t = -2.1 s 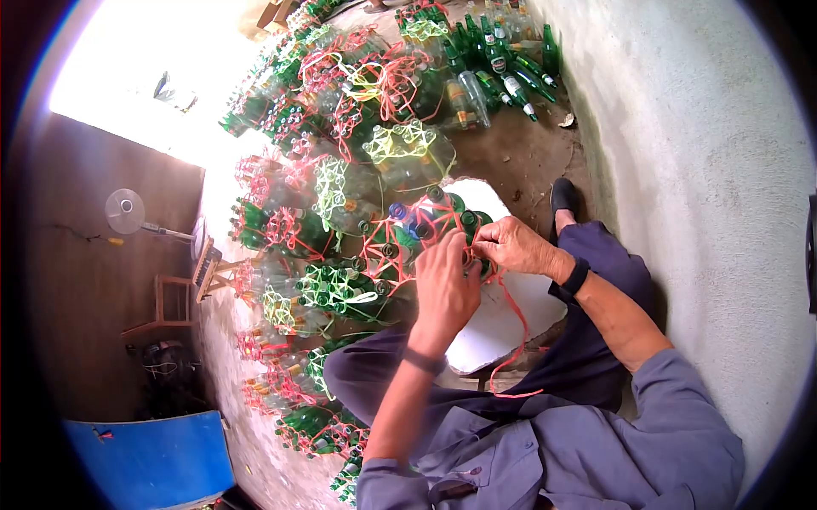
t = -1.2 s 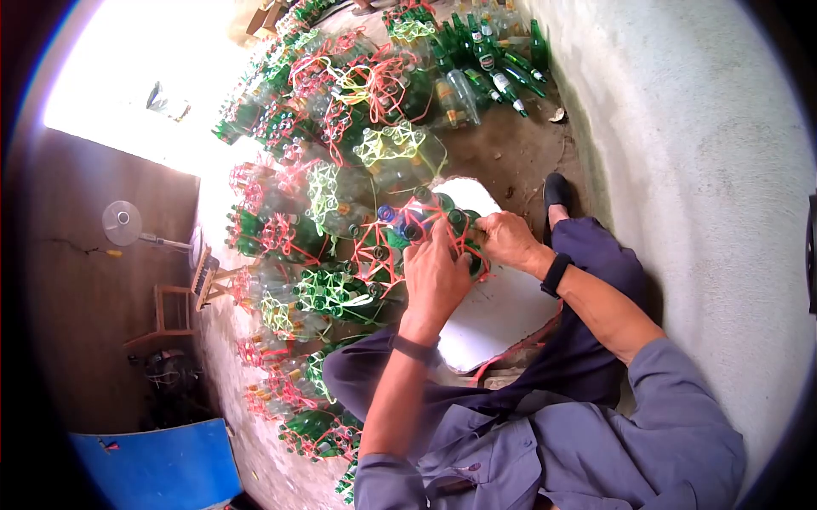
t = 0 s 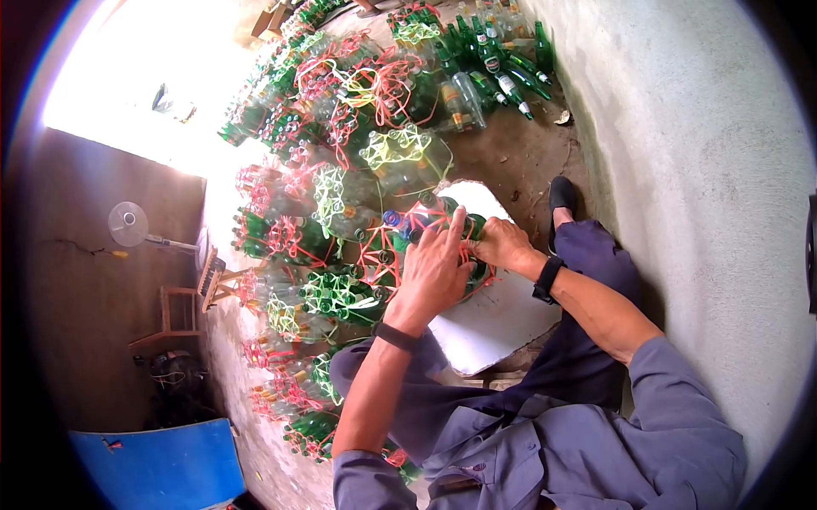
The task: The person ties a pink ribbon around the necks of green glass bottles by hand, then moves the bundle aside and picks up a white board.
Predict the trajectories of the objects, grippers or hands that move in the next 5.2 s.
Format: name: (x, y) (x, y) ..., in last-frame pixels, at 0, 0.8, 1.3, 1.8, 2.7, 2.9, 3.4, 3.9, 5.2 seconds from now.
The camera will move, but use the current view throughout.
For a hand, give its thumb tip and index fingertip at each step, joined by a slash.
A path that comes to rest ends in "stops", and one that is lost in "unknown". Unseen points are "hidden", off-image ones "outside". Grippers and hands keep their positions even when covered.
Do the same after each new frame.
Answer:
bundle of green glass bottles with one blue bottle: (428, 245) (428, 245) (428, 245) (428, 245) (428, 245) (428, 245) (428, 248) (427, 251) (420, 264)
pink ribbon: (466, 245) (465, 250) (462, 251) (456, 249) (450, 250) (447, 247) (451, 248) (462, 244) (458, 300)
left hand: (466, 263)/(454, 202) (454, 261)/(459, 205) (443, 251)/(453, 208) (426, 246)/(430, 229) (412, 245)/(410, 243) (403, 239)/(403, 238) (405, 228)/(404, 226) (426, 247)/(409, 220) (447, 293)/(453, 263)
right hand: (457, 245)/(480, 236) (468, 244)/(489, 245) (469, 244)/(487, 249) (468, 241)/(476, 249) (470, 245)/(474, 243) (468, 245)/(466, 242) (477, 246)/(492, 254) (497, 238)/(509, 240) (468, 318)/(484, 322)

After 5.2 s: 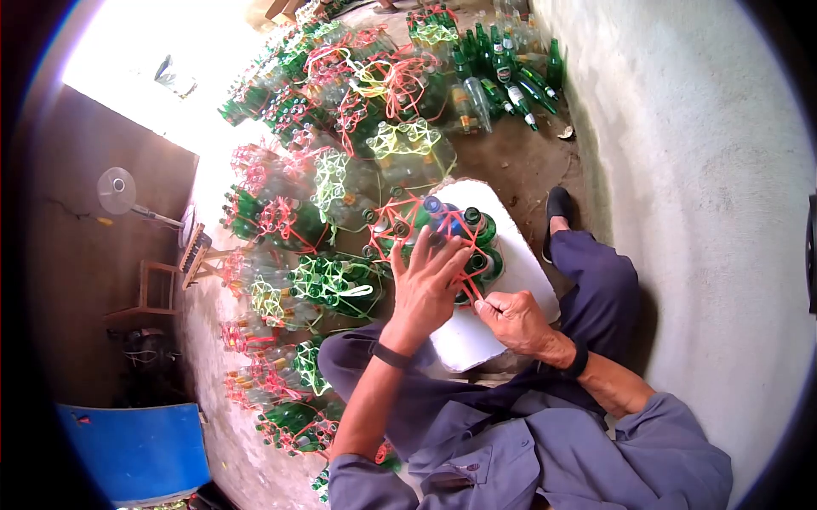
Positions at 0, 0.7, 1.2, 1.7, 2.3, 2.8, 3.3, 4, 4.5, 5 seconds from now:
pink ribbon: (468, 286) (471, 289) (464, 285) (446, 300) (448, 310) (443, 305) (441, 302) (433, 288) (422, 280) (425, 278)
left hand: (456, 279)/(467, 248) (487, 301)/(486, 296) (485, 305)/(487, 301) (469, 324)/(470, 319) (463, 346)/(464, 335) (422, 324)/(425, 298) (430, 299)/(430, 273) (434, 299)/(430, 278) (427, 282)/(423, 279) (415, 273)/(421, 275)
right hand: (478, 304)/(492, 310) (507, 263)/(506, 254) (460, 228)/(477, 219) (455, 250)/(477, 249) (455, 307)/(455, 314) (446, 305)/(448, 312) (443, 302)/(442, 311) (434, 282)/(443, 293) (419, 276)/(431, 284) (422, 274)/(426, 289)

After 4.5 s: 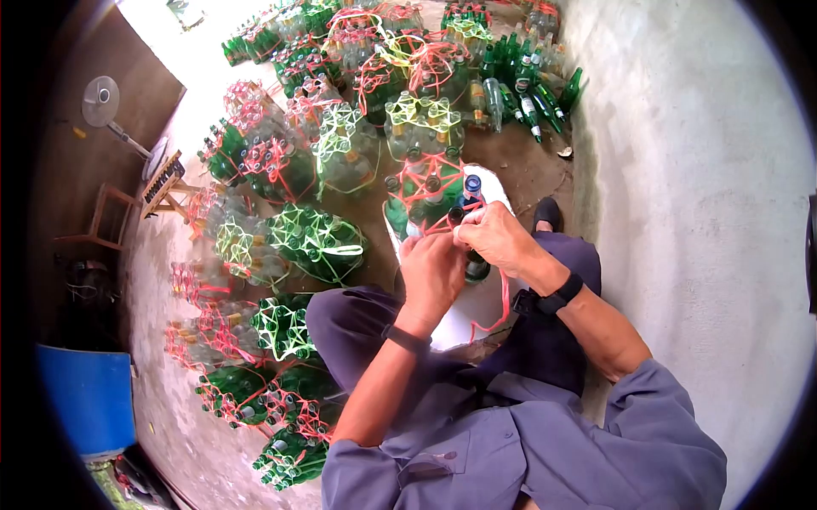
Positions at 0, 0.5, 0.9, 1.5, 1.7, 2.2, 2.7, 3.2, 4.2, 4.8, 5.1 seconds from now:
left hand: (463, 241)/(459, 237) (445, 232)/(447, 236) stops
right hand: (459, 232)/(467, 243) (474, 227)/(473, 244) (483, 247)/(490, 256) (471, 222)/(478, 224) (474, 223)/(479, 225) (469, 223)/(478, 222) (467, 225)/(468, 235) (467, 222)/(465, 230) (471, 221)/(472, 228) (470, 220)/(467, 227) (462, 230)/(464, 240)

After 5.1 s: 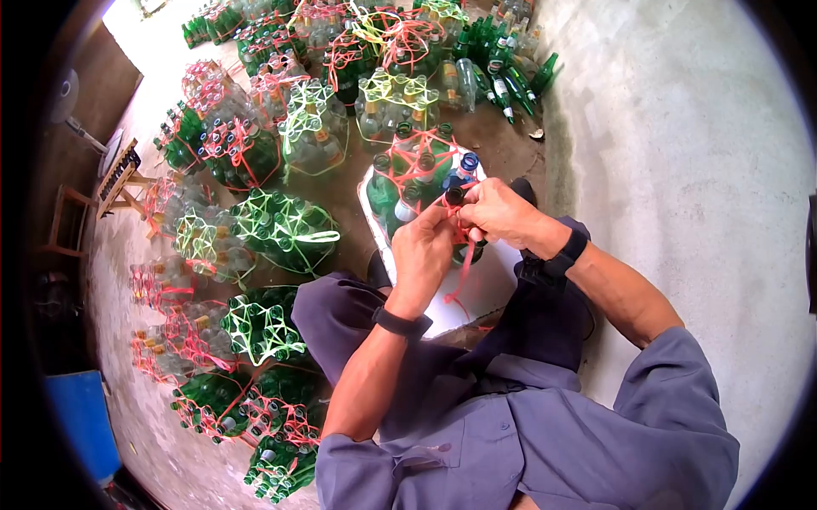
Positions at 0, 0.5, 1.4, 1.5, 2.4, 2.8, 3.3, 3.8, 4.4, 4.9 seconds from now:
pink ribbon: (458, 222) (457, 223) (458, 222) (457, 222) (458, 224) (459, 221) (461, 221) (461, 229) (468, 234) (467, 246)
right hand: (462, 212)/(464, 222) (463, 221)/(458, 216) (461, 224)/(460, 226) (460, 222)/(457, 226) (465, 223)/(472, 222) (460, 221)/(466, 231) (458, 218)/(466, 227) (464, 222)/(466, 233) (474, 248)/(478, 248) (480, 283)/(482, 277)

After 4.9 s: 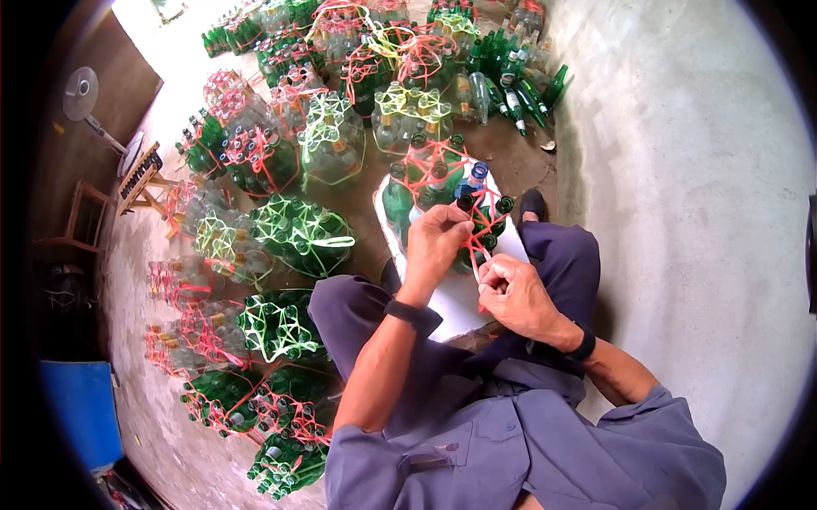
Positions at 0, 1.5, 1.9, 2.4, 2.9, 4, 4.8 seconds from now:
left hand: (468, 222)/(466, 222) (464, 219)/(462, 218) (465, 218)/(462, 217) (464, 225)/(466, 223) (467, 265)/(480, 250) (452, 235)/(453, 219) (458, 229)/(456, 215)
right hand: (484, 284)/(486, 278) (473, 324)/(477, 322) (472, 324)/(470, 319) (496, 256)/(506, 262) (505, 243)/(505, 251) (495, 220)/(484, 221) (493, 219)/(483, 217)

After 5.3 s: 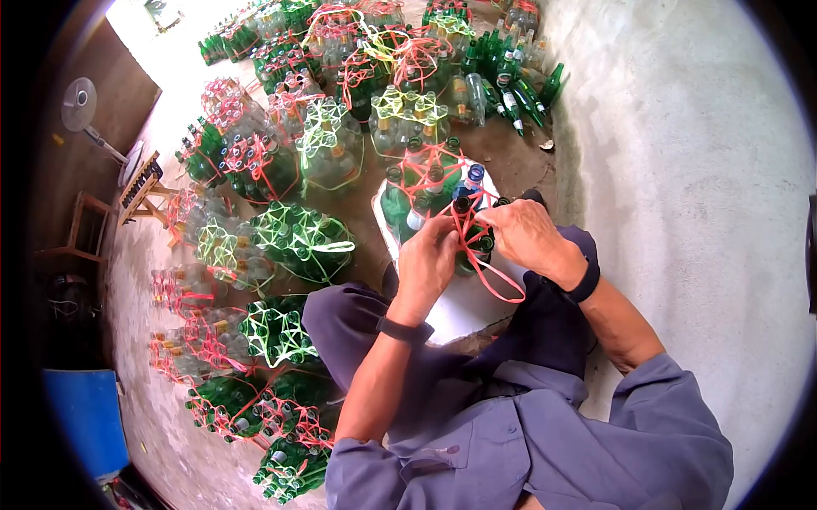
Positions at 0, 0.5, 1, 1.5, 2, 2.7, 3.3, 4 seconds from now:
left hand: (454, 230)/(452, 219) (455, 232)/(453, 218) (459, 234)/(449, 209) (459, 231)/(460, 210) (465, 239)/(469, 217) (466, 249)/(478, 226) (462, 249)/(468, 240) (457, 234)/(449, 202)
right hand: (496, 221)/(499, 225) (494, 222)/(471, 213) (492, 225)/(468, 220) (487, 226)/(465, 218) (494, 224)/(489, 210) (489, 220)/(484, 206) (490, 216)/(484, 206) (483, 218)/(474, 208)

